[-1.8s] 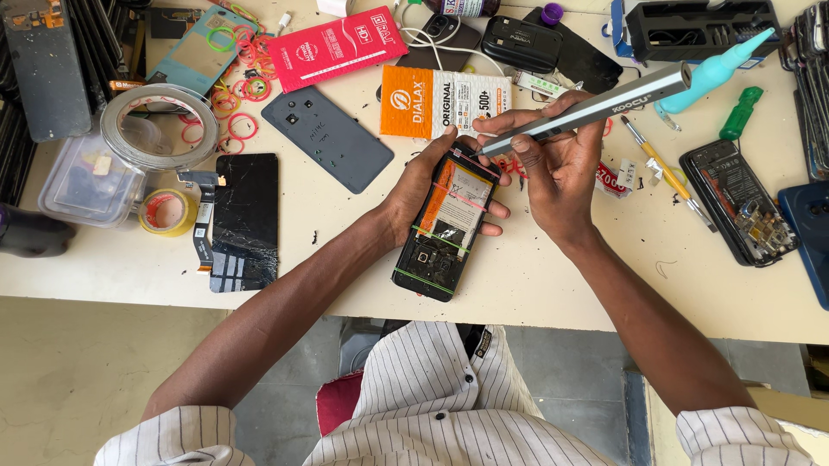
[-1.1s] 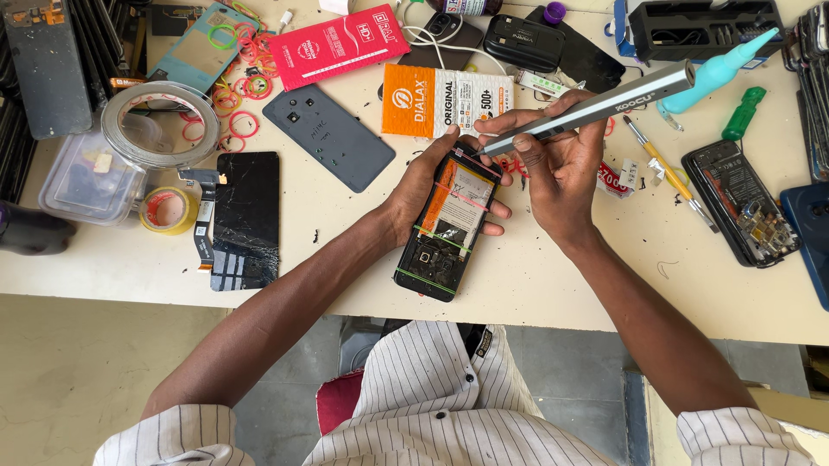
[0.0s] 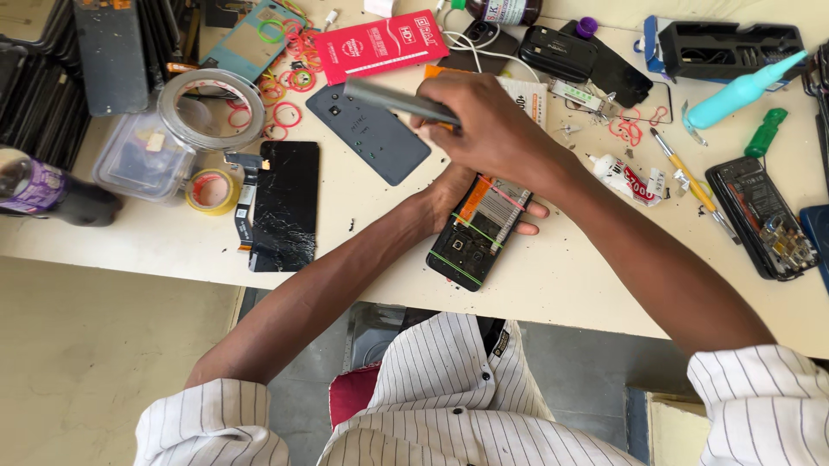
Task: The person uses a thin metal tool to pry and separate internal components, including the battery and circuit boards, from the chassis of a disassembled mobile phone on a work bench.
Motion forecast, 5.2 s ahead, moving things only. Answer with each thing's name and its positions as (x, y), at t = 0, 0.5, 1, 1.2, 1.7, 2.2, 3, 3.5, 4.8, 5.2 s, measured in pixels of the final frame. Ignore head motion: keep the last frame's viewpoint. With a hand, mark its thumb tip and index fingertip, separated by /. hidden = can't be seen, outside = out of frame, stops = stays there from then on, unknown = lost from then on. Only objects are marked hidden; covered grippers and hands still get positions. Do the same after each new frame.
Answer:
grey pen-shaped electric screwdriver: (417, 109) (356, 145) (360, 141) (362, 135) (505, 115) (553, 128) (537, 144) (534, 155) stops
right hand: (426, 133)/(424, 120) (376, 159)/(367, 136) (384, 159)/(381, 144) (393, 141)/(385, 129) (495, 126)/(506, 120) (536, 140)/(539, 136) (517, 166)/(519, 158) (515, 171)/(517, 152) stops

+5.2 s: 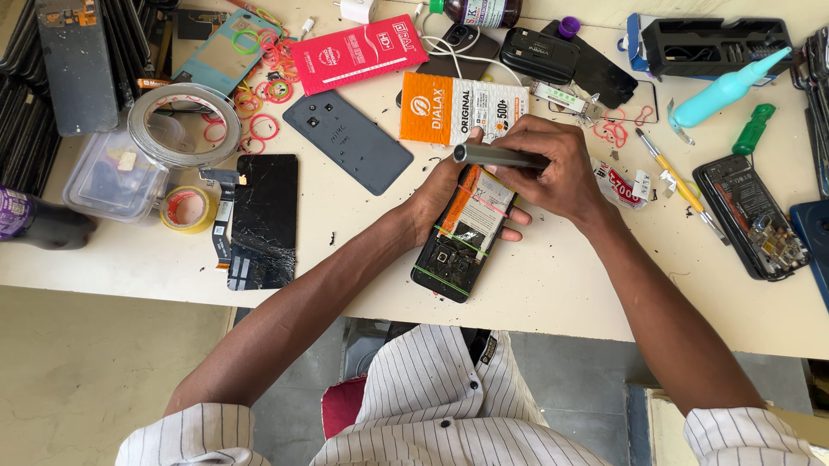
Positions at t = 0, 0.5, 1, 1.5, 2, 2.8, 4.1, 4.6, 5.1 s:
grey pen-shaped electric screwdriver: (506, 158) (509, 158) (507, 159) (519, 109) (603, 105) (610, 126) (587, 127) stops
left hand: (472, 129)/(520, 156) (465, 125)/(521, 151) (463, 130)/(518, 156) (468, 124)/(515, 167) (504, 163)/(511, 156) (509, 176)/(513, 148) stops
right hand: (495, 170)/(493, 152) (488, 169)/(488, 150) (496, 172)/(493, 151) (519, 151)/(506, 111) (558, 123)/(579, 103) (548, 142)/(573, 125) (526, 151)/(550, 128) stops

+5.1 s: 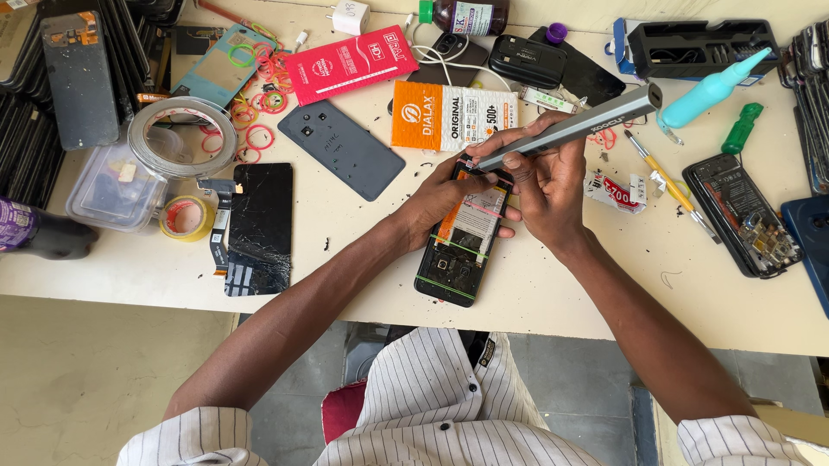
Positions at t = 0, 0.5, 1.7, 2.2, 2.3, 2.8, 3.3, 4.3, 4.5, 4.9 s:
grey pen-shaped electric screwdriver: (567, 129) (566, 130) (565, 131) (562, 131) (554, 127) (346, 154) (325, 160) (506, 152) (509, 164) (509, 168)
left hand: (492, 180)/(496, 163) (493, 181)/(497, 162) (492, 182)/(495, 160) (493, 182)/(496, 164) (494, 181)/(502, 163) (491, 187)/(501, 185) (491, 191)/(496, 183) (499, 210)/(508, 164) (500, 210)/(506, 172) (501, 210)/(505, 162)
right hand: (510, 153)/(533, 131) (507, 155)/(530, 132) (506, 154)/(529, 132) (505, 156)/(527, 134) (500, 152)/(519, 127) (364, 169)/(362, 158) (348, 174)/(354, 145) (495, 169)/(502, 160) (495, 183)/(501, 169) (496, 182)/(496, 165)

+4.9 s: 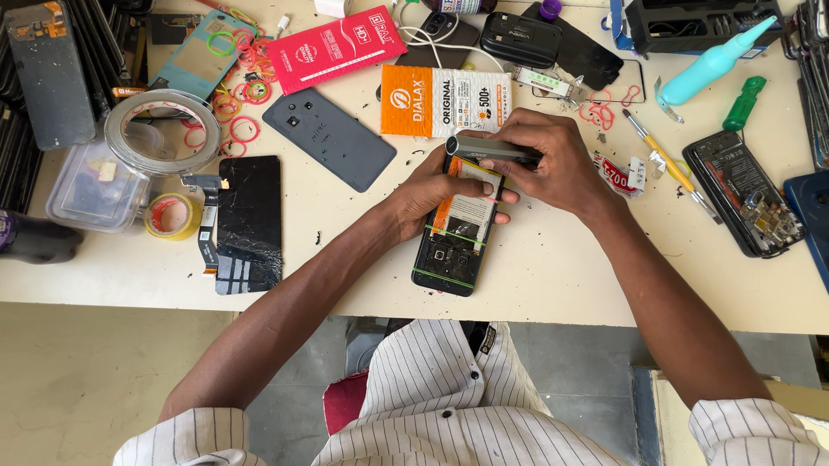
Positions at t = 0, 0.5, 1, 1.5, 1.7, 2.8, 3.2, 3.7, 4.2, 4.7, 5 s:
grey pen-shaped electric screwdriver: (500, 151) (495, 153) (504, 126) (597, 96) (593, 109) (582, 121) stops
left hand: (492, 196)/(496, 146) (493, 194)/(495, 144) (488, 174)/(498, 148) (491, 167)/(495, 150) (492, 167)/(493, 149) (492, 183)/(491, 152) stops
right hand: (487, 167)/(486, 149) (490, 166)/(484, 149) (495, 164)/(489, 137) (540, 118)/(564, 96) (525, 135)/(555, 114) (513, 148)/(541, 130) (515, 146)/(539, 124) stops

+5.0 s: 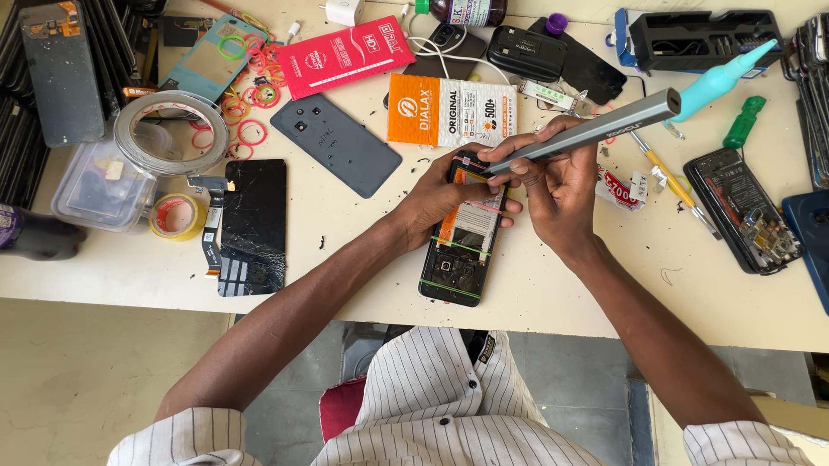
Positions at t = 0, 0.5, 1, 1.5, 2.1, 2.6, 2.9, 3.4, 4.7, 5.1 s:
grey pen-shaped electric screwdriver: (586, 133) (483, 107) (307, 151) (307, 159) (454, 116) (523, 121) (524, 131) (519, 134) (612, 101) (605, 106)
left hand: (499, 194)/(497, 159) (495, 194)/(497, 165) (492, 199)/(496, 181) (495, 191)/(495, 178) (494, 192)/(495, 169) (476, 151)/(507, 149) (441, 120)/(497, 147) (434, 120)/(498, 146) (438, 122)/(486, 147) (438, 123)/(486, 148)
right hand: (519, 156)/(542, 134) (465, 139)/(469, 123) (329, 168)/(323, 151) (335, 166)/(326, 143) (449, 133)/(459, 124) (509, 150)/(512, 146) (504, 155)/(509, 152) (501, 158)/(506, 151) (557, 120)/(584, 103) (545, 127)/(576, 112)

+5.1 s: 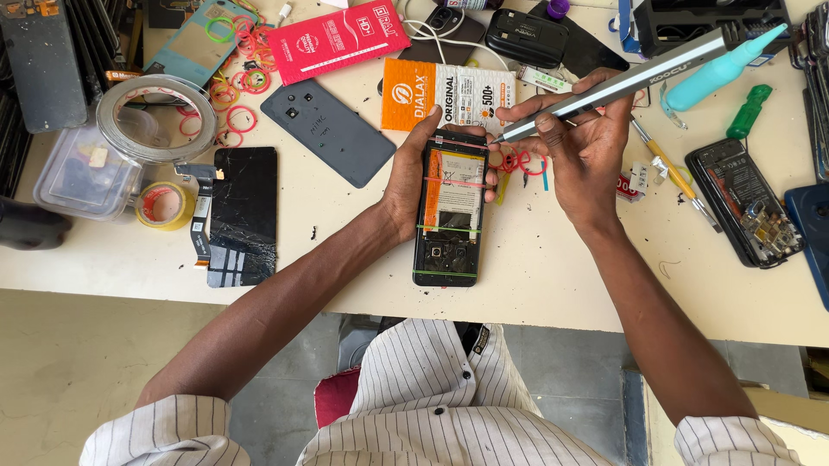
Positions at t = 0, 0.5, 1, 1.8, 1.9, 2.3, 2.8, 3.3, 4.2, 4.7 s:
grey pen-shaped electric screwdriver: (607, 89) (602, 97) (599, 105) stops
right hand: (544, 111)/(577, 96) (533, 117)/(568, 102) (527, 124)/(558, 102) (525, 127)/(557, 109) stops

